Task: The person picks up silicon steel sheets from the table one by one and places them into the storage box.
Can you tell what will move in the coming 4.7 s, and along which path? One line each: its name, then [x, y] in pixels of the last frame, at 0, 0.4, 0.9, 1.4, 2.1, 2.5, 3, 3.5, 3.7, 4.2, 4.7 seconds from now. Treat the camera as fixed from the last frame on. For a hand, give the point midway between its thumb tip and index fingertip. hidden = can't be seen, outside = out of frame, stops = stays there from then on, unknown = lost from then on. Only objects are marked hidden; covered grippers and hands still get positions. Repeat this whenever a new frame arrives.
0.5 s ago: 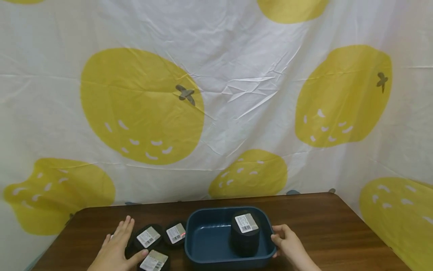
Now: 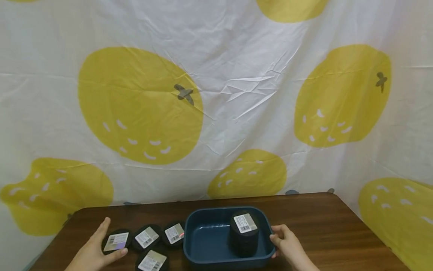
black round disc with barcode label: [117, 242] [117, 242] [117, 242] [117, 242] [114, 242] [112, 240] [117, 237] [133, 232] [142, 229] [169, 224] [191, 224]
left hand: [121, 226] [113, 226] [115, 231] [120, 234] [118, 235] [115, 234] [121, 230] [136, 226] [146, 222] [171, 216] [192, 216]

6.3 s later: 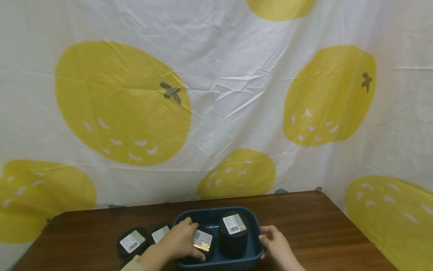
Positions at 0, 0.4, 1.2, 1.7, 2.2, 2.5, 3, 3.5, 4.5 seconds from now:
left hand: [200, 234] [200, 238] [197, 244] [199, 237] [202, 226] [193, 224] [176, 225] [158, 228] [130, 230]

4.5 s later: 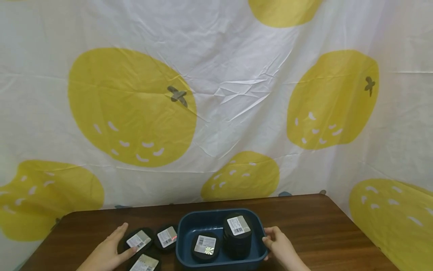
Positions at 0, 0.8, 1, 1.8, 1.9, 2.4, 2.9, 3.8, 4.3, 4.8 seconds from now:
black round disc with barcode label: [138, 242] [139, 241] [139, 242] [138, 241] [137, 242] [132, 239] [135, 231] [154, 230] [170, 228] [189, 229]
left hand: [136, 230] [137, 235] [138, 236] [139, 235] [140, 235] [135, 233] [139, 225] [157, 223] [172, 221] [188, 222]

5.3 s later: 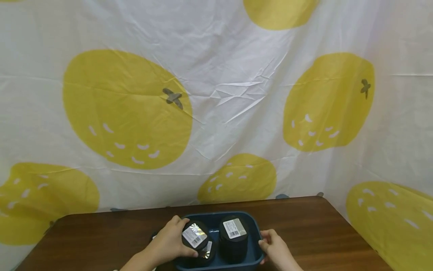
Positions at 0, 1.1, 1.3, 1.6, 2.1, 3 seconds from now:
black round disc with barcode label: [195, 236] [203, 244] stops
left hand: [193, 229] [201, 239] [201, 241] [201, 241] [200, 240] [195, 236]

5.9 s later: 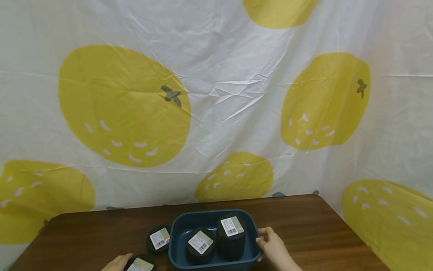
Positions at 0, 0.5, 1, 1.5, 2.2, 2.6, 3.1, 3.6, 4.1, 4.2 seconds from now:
black round disc with barcode label: hidden hidden [138, 264] [139, 258] [146, 247] [165, 238] [189, 236] [197, 236] [201, 237] [201, 237]

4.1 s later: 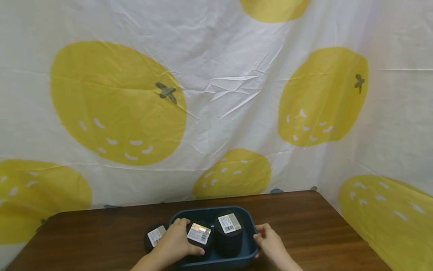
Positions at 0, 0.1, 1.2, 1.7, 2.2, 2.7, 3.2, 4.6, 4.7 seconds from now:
left hand: [196, 229] [196, 229] [196, 231] [194, 225] [177, 220] [162, 220] [155, 222] [158, 229] [158, 229]

